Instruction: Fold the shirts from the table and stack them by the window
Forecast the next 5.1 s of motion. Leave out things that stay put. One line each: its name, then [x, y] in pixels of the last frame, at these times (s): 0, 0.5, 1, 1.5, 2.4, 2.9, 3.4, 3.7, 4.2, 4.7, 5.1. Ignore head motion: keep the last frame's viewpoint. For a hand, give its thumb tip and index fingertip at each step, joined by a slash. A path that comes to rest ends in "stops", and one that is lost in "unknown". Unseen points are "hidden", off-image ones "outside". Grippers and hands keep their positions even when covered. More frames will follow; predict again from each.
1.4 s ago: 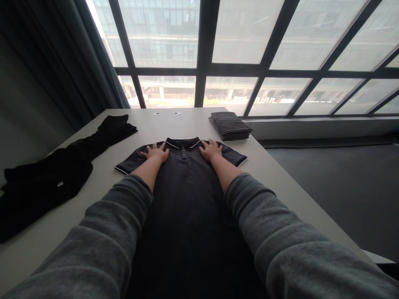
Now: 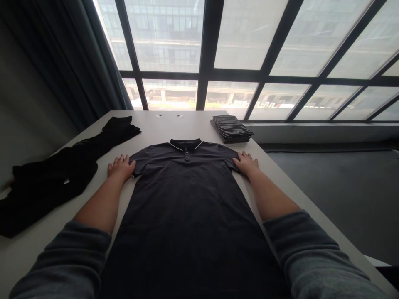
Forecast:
dark navy polo shirt with white trim: [186, 201] [186, 200] [188, 201] [183, 202] [179, 204] [177, 203] stops
left hand: [134, 160]/[127, 155] [133, 159]/[123, 156] [133, 165]/[121, 164] [127, 155]/[127, 155] [134, 143]/[133, 146] [140, 148]/[139, 149] [156, 162]/[154, 159] [157, 166]/[156, 156] [148, 172]/[144, 164] [136, 169]/[139, 168] [134, 169]/[136, 169]
right hand: [234, 157]/[239, 152] [238, 156]/[247, 153] [199, 165]/[198, 156] [140, 184]/[143, 171] [131, 187]/[131, 177] [139, 178]/[141, 168] [165, 149]/[164, 148] [157, 157]/[155, 154] [151, 154]/[152, 146] [152, 154]/[148, 146] [152, 153]/[153, 146]

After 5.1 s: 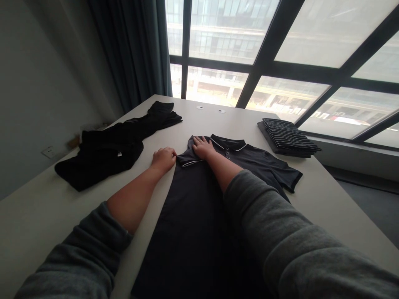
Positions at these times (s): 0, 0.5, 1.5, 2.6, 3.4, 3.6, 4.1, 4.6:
dark navy polo shirt with white trim: [212, 202] [213, 201] [227, 202] [238, 205] [232, 203] [231, 201] [233, 201] [232, 205]
left hand: [175, 157]/[176, 158] [195, 167]/[197, 156] [287, 192]/[279, 180] unknown
right hand: [192, 145]/[193, 138] [203, 149]/[202, 144] [296, 170]/[295, 168] [272, 170]/[263, 157] [283, 178]/[280, 177] [283, 181]/[280, 180] [281, 182]/[281, 182] [254, 186]/[249, 171]

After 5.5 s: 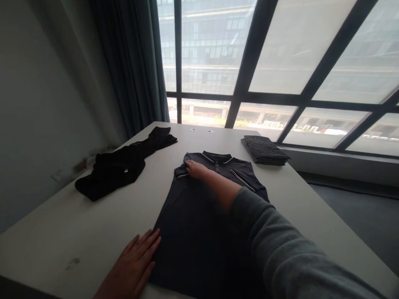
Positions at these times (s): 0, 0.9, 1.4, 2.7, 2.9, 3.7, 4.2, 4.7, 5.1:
left hand: [153, 260]/[164, 238] [154, 261]/[164, 237] [153, 261]/[164, 237] [149, 254]/[150, 238] [147, 255]/[150, 241] [171, 258]/[175, 233] [170, 258]/[174, 232] [151, 260]/[154, 235] [145, 260]/[147, 240]
right hand: [186, 169]/[186, 162] [180, 166]/[184, 159] [177, 175]/[177, 167] [223, 213]/[220, 196] [225, 260]/[214, 229] [221, 261]/[211, 231] [258, 255]/[254, 231] [246, 242]/[246, 217] [240, 239]/[236, 215]

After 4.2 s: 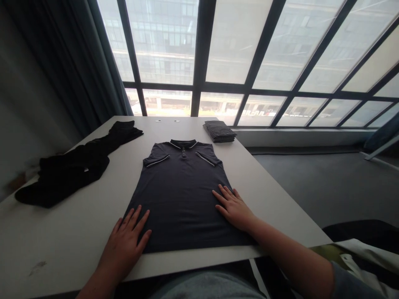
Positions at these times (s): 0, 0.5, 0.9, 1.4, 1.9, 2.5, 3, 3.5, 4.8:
dark navy polo shirt with white trim: [185, 186] [185, 186] [185, 186] [185, 186] [185, 187] [184, 189] [182, 189] [185, 193] [194, 189]
left hand: [148, 230]/[148, 211] [130, 238]/[130, 219] [122, 238]/[122, 224] [122, 240]/[123, 236] [121, 240]/[123, 238] [119, 241]/[120, 236] [115, 241]/[120, 240] [113, 241]/[115, 237] [167, 231]/[177, 211]
right hand: [215, 205]/[213, 191] [206, 199]/[207, 183] [202, 198]/[199, 184] unknown

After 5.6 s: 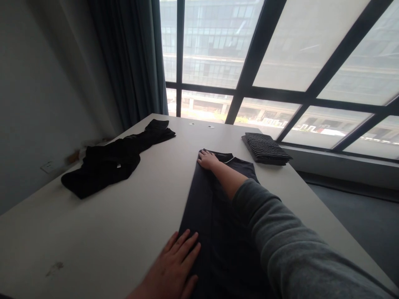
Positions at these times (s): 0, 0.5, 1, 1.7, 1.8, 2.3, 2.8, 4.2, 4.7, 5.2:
left hand: [188, 274]/[204, 246] [190, 277]/[203, 246] [191, 279]/[202, 246] [186, 271]/[198, 240] [188, 271]/[198, 240] [187, 263]/[191, 233] [204, 224]/[205, 205] outside outside outside
right hand: [197, 159]/[199, 153] [199, 151]/[202, 148] [201, 143]/[202, 142] [195, 153]/[200, 148] [196, 152]/[201, 147] [191, 206]/[192, 189] [246, 240]/[233, 225] [248, 159]/[248, 161] unknown

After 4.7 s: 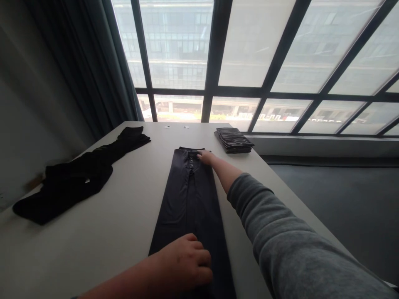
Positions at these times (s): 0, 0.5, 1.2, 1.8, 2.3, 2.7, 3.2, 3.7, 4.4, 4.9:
dark navy polo shirt with white trim: [190, 200] [190, 202] [191, 203] [191, 203] [190, 208] [191, 213] [190, 209] [192, 202] stops
left hand: [204, 278]/[202, 279] [198, 298]/[200, 288] [183, 225]/[184, 207] [137, 292]/[153, 279] [142, 278]/[161, 267] [128, 296]/[149, 295] [210, 230]/[216, 214] [214, 229]/[218, 211] stops

